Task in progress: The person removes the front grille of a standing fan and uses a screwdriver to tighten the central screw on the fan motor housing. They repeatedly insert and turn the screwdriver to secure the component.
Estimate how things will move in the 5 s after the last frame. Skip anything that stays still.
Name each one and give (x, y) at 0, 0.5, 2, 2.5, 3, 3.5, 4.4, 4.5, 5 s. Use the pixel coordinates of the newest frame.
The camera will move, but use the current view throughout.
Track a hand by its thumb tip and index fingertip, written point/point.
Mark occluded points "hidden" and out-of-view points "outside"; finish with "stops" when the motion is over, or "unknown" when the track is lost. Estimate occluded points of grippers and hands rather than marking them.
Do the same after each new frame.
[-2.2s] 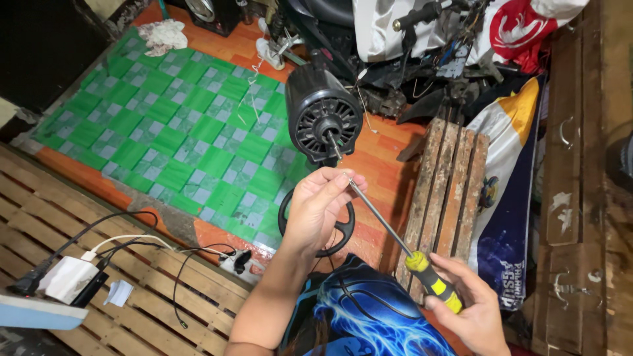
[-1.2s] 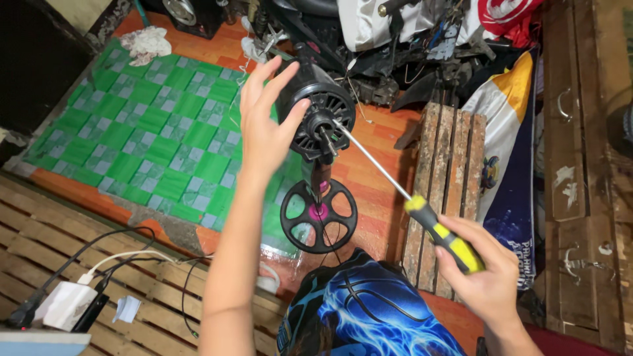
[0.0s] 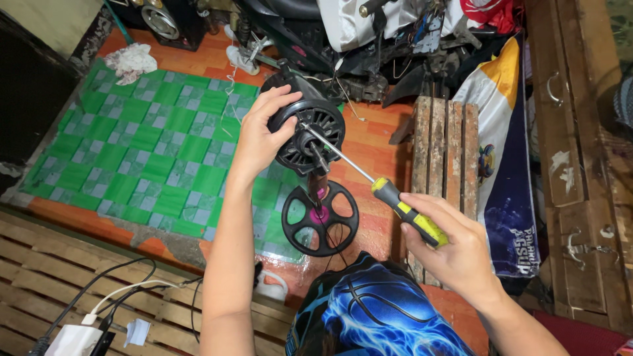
yellow and black screwdriver: (379, 185) (365, 184) (345, 175) (344, 168) (347, 161) (344, 169) (350, 153) (342, 163) (341, 160)
right hand: (405, 228)/(406, 195) (392, 235)/(399, 195) (383, 233)/(392, 203) (380, 224)/(399, 194) (380, 213)/(412, 181) (380, 227)/(394, 192) (389, 202)/(410, 165) (390, 219)/(396, 184) (384, 218)/(391, 182)

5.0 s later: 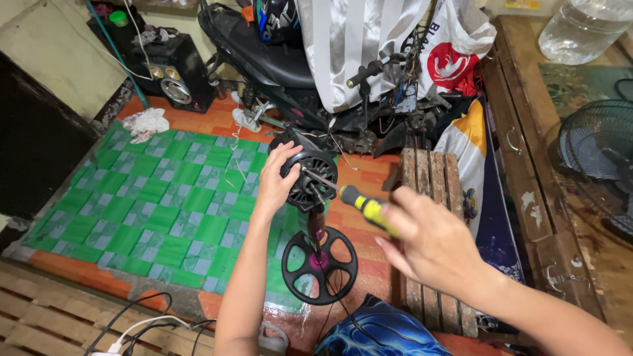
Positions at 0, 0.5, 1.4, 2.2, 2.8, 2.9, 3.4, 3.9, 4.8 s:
right hand: (384, 241)/(388, 209) (377, 235)/(404, 212) (392, 254)/(377, 228) (400, 244)/(376, 220) (380, 241)/(391, 215) (384, 241)/(369, 213) (391, 245)/(372, 226) (381, 238)/(373, 214) (400, 238)/(372, 210)

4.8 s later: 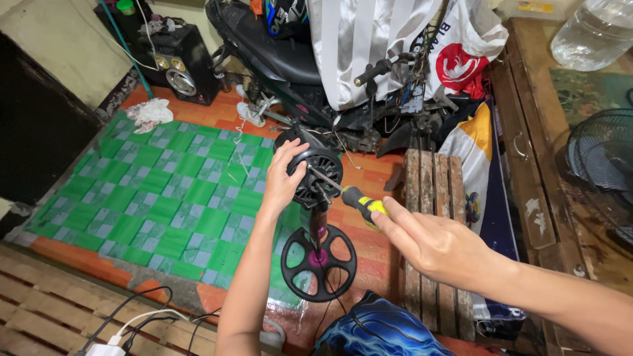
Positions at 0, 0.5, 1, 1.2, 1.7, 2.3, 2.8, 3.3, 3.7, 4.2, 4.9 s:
yellow and black screwdriver: (350, 195) (360, 190) (412, 198) (421, 204) (400, 225) (470, 257) (590, 291) outside outside outside outside
left hand: (305, 164)/(307, 146) (305, 166)/(306, 147) (302, 166)/(300, 147) (297, 165)/(294, 149) (342, 195)/(342, 179) (446, 215)/(452, 210) (561, 249)/(568, 241) outside outside outside/(631, 202) (624, 204)/(617, 204)
right hand: (407, 236)/(379, 208) (392, 223)/(407, 195) (462, 222)/(477, 198) (476, 230)/(485, 211) (454, 256)/(450, 235) (473, 286)/(478, 263) (573, 306)/(582, 292) outside outside outside outside

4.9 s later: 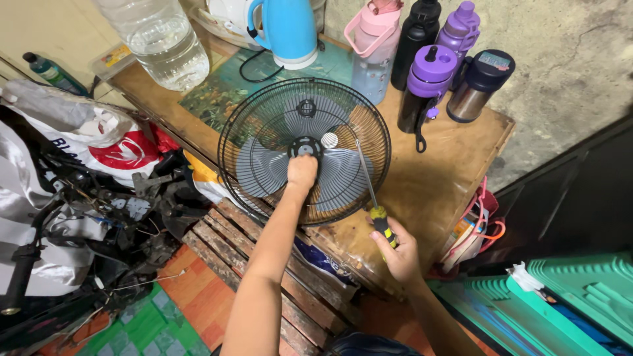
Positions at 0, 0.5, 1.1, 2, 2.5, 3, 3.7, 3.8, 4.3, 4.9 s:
yellow and black screwdriver: (377, 211) (378, 214) (309, 286) outside outside outside outside outside outside outside
small silver screw: hidden hidden (200, 274) outside outside outside outside outside outside outside
left hand: (310, 165)/(309, 166) (318, 151)/(313, 149) (190, 279)/(194, 264) outside outside outside outside outside outside outside
right hand: (376, 233)/(373, 217) (377, 238)/(376, 221) (323, 313)/(315, 293) outside outside outside outside outside outside outside

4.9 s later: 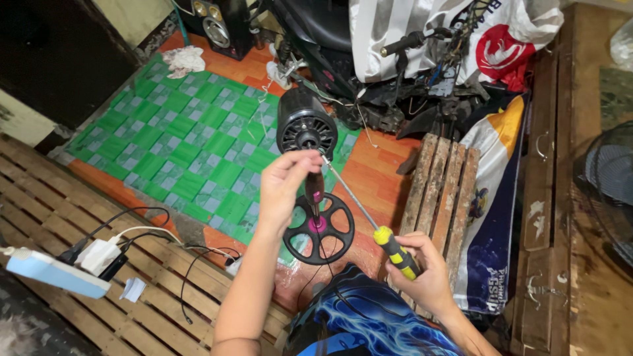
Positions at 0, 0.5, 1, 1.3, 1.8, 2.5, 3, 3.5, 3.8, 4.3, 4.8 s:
yellow and black screwdriver: (381, 233) (378, 209) (374, 196) (372, 192) (372, 188) (370, 188) (370, 190) (370, 192) (368, 195) (366, 199) (366, 200)
small silver screw: (323, 158) (336, 145) (337, 133) (335, 130) (335, 127) (334, 129) (337, 134) (337, 136) (335, 141) hidden hidden
left hand: (308, 161)/(314, 153) (318, 107)/(322, 85) (320, 102)/(322, 83) (322, 96)/(325, 90) (325, 95)/(327, 93) (327, 98)/(330, 96) (330, 132)/(333, 128) (332, 133)/(337, 132) (329, 142)/(334, 138) (327, 145)/(331, 143) (328, 146)/(331, 148)
right hand: (390, 267)/(397, 241) (385, 240)/(394, 218) (381, 226)/(389, 206) (379, 222)/(387, 201) (378, 219)/(385, 197) (377, 220)/(384, 197) (376, 221)/(383, 199) (378, 221)/(382, 200) (377, 224)/(379, 203) (372, 235)/(377, 207) (379, 231)/(379, 209)

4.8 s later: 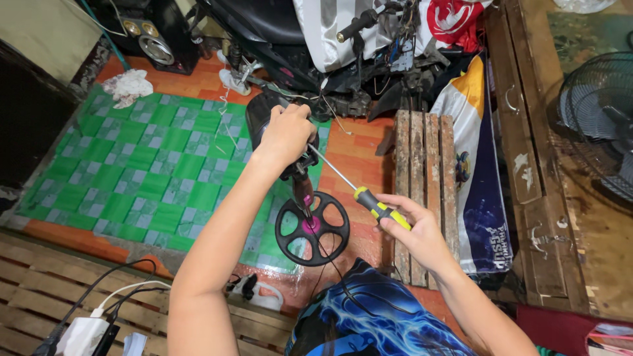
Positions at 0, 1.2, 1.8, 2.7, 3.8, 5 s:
yellow and black screwdriver: (360, 193) (358, 187) (364, 169) (433, 182) (473, 238) (406, 236)
left hand: (302, 143)/(306, 143) (303, 140)/(305, 138) (306, 144)/(310, 139) (307, 145)/(307, 135) (323, 290)/(323, 279) (342, 286)/(342, 287)
right hand: (383, 223)/(377, 199) (386, 228)/(389, 193) (405, 194)/(409, 183) (462, 231)/(444, 199) (478, 262)/(464, 248) (407, 246)/(404, 243)

